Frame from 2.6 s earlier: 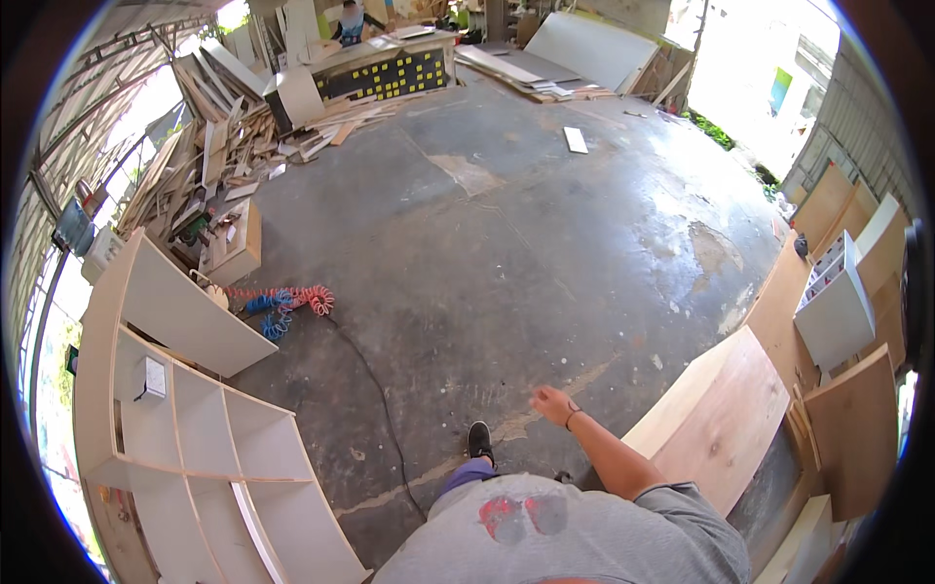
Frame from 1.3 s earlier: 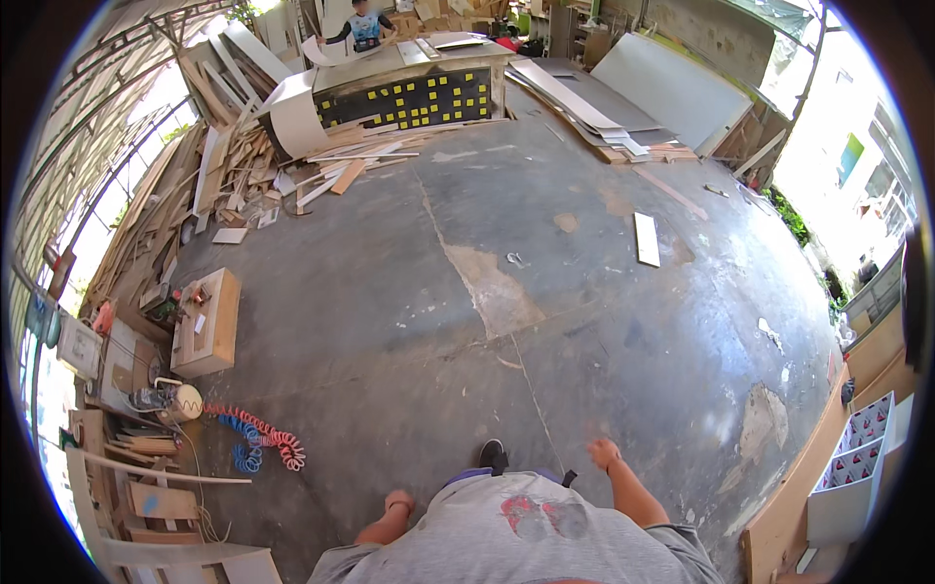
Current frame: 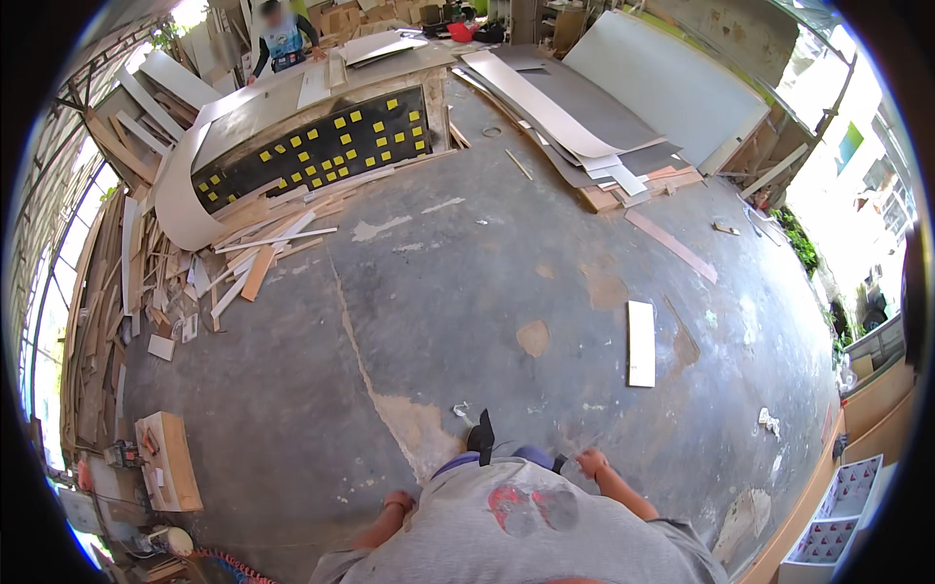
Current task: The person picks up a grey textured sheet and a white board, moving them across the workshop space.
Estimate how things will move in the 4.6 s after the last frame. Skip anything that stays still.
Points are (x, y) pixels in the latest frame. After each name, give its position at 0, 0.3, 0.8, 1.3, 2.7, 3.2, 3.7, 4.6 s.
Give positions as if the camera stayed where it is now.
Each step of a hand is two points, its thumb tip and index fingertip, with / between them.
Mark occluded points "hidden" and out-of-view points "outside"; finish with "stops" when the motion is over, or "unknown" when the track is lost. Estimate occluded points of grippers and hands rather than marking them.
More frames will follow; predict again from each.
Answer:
left hand: (413, 499)/(408, 500) (437, 393)/(437, 395) (469, 289)/(469, 294) (465, 215)/(463, 220) (471, 105)/(469, 108) (459, 82)/(460, 85) (451, 92)/(451, 96) (438, 73)/(437, 76)
right hand: (574, 463)/(578, 458) (586, 441)/(585, 446) (600, 232)/(598, 235) (583, 231)/(584, 239) (554, 121)/(556, 124) (520, 78)/(522, 82) (496, 66)/(497, 68) (480, 51)/(481, 53)

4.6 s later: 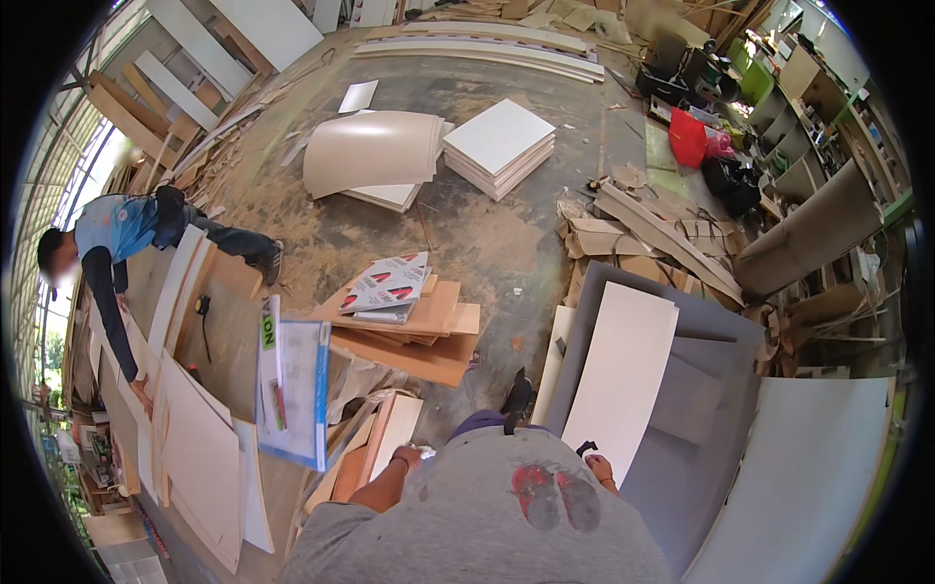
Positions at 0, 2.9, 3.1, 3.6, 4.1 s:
left hand: (420, 457)/(417, 456) (427, 211)/(431, 219) (406, 195)/(411, 203) (384, 169)/(384, 179) (388, 177)/(382, 195)
right hand: (586, 456)/(587, 454) outside (460, 20)/(457, 23) (440, 137)/(445, 144) (429, 145)/(452, 145)

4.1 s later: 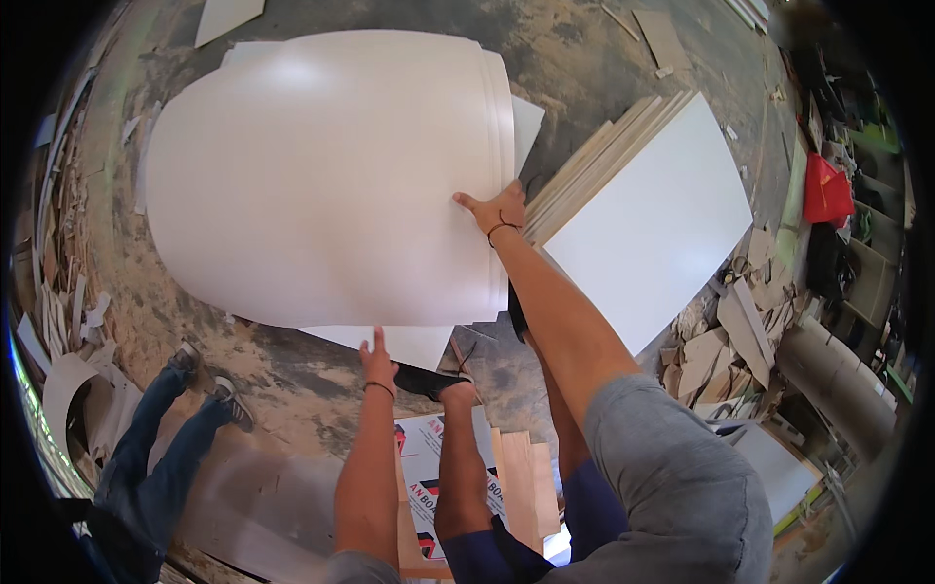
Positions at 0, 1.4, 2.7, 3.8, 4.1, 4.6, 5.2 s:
bunch of laminate sheets, cream front and grey back: (339, 182) (344, 189) (336, 166) (318, 156) (321, 164) (322, 157) (324, 156)
left hand: (376, 326)/(368, 338) (356, 295)/(364, 314) (469, 239)/(460, 186) (451, 235)/(441, 181) (463, 237)/(438, 182) (450, 227)/(408, 184) (454, 222)/(402, 180)
right hand: (460, 196)/(520, 184) (485, 281)/(482, 275) (470, 255)/(466, 251) (448, 249)/(446, 240) (458, 269)/(446, 264) (454, 285)/(454, 275) (453, 291)/(452, 283)

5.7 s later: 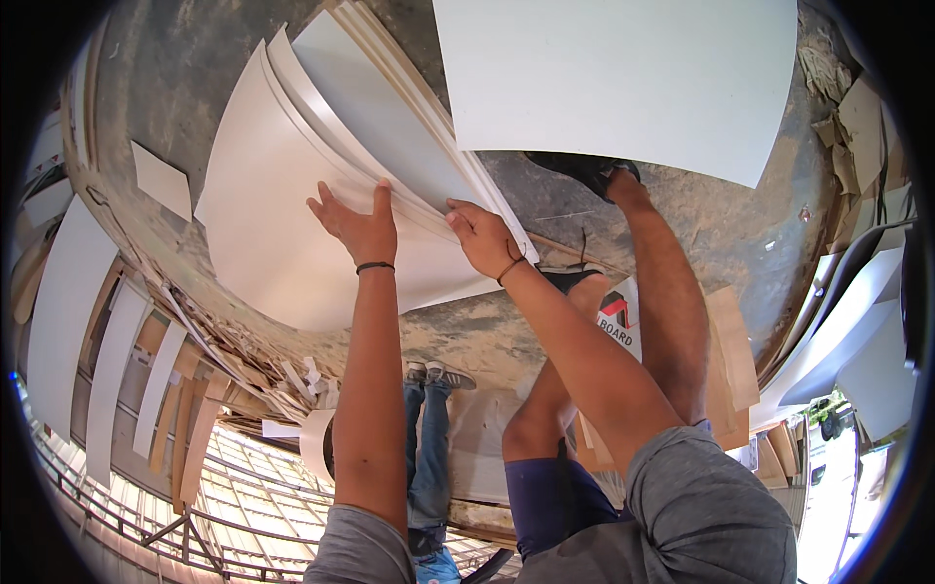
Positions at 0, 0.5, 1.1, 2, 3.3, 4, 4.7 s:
bunch of laminate sheets, cream front and grey back: (299, 204) (299, 205) (303, 198) (327, 188) (314, 188) (315, 200) (320, 241)
right hand: (451, 217)/(452, 206) (445, 227)/(455, 220) (440, 242)/(448, 216) (435, 217)/(471, 165) (436, 212)/(467, 158) (434, 205)/(462, 166) (423, 252)/(435, 236)

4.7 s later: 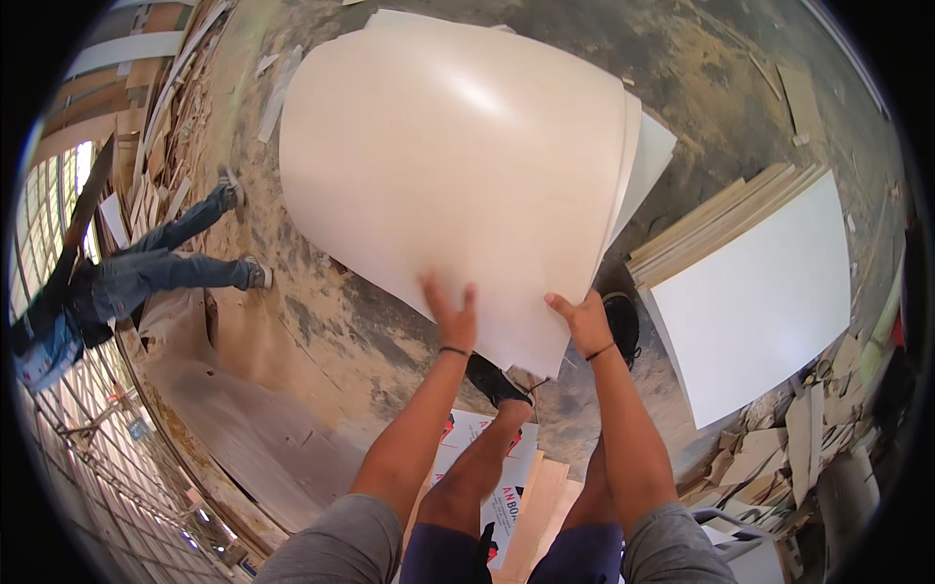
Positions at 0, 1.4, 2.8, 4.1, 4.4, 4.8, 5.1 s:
bunch of laminate sheets, cream front and grey back: (465, 182) (297, 324) (432, 231) (486, 224) (449, 291) (359, 441) (237, 425)
left hand: (472, 288)/(428, 272) (254, 392)/(264, 373) (602, 208)/(590, 201) (451, 335)/(455, 336) (379, 357)/(392, 356) (354, 529)/(360, 508) (367, 554)/(366, 532)
right hand: (550, 297)/(553, 294) (546, 417)/(517, 402) (596, 136)/(588, 153) (638, 160)/(637, 147) (615, 117)/(618, 102) unknown

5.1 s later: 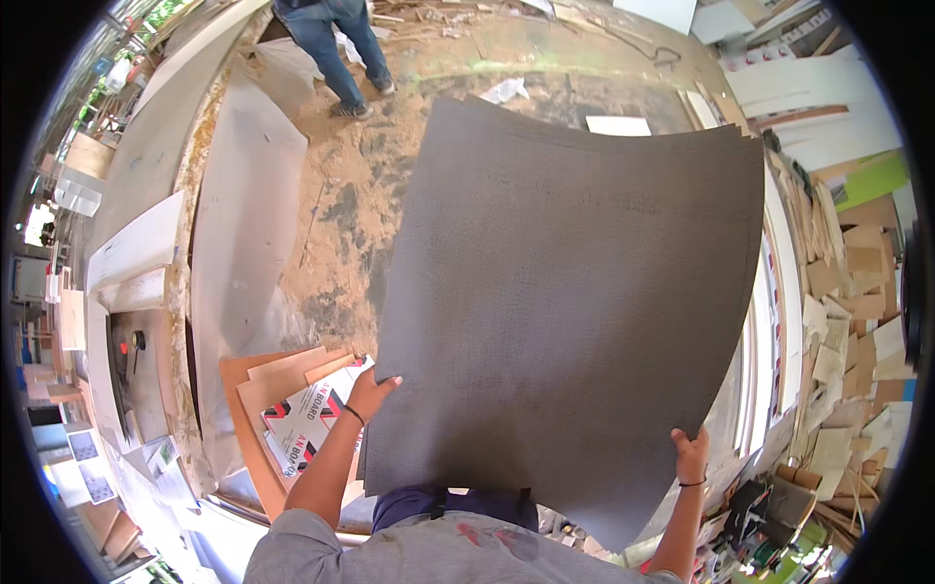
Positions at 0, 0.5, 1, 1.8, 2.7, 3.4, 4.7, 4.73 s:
bunch of laminate sheets, cream front and grey back: (562, 307) (514, 321) (310, 412) outside outside outside (102, 489) (100, 489)
left hand: (398, 379)/(395, 368) (335, 398)/(332, 382) (298, 516)/(298, 507) outside outside outside (144, 540)/(146, 540) (140, 537)/(143, 536)
right hand: (678, 429)/(682, 414) (695, 448)/(702, 427) (610, 464)/(618, 428) outside outside outside (89, 459)/(86, 454) (87, 456)/(84, 451)

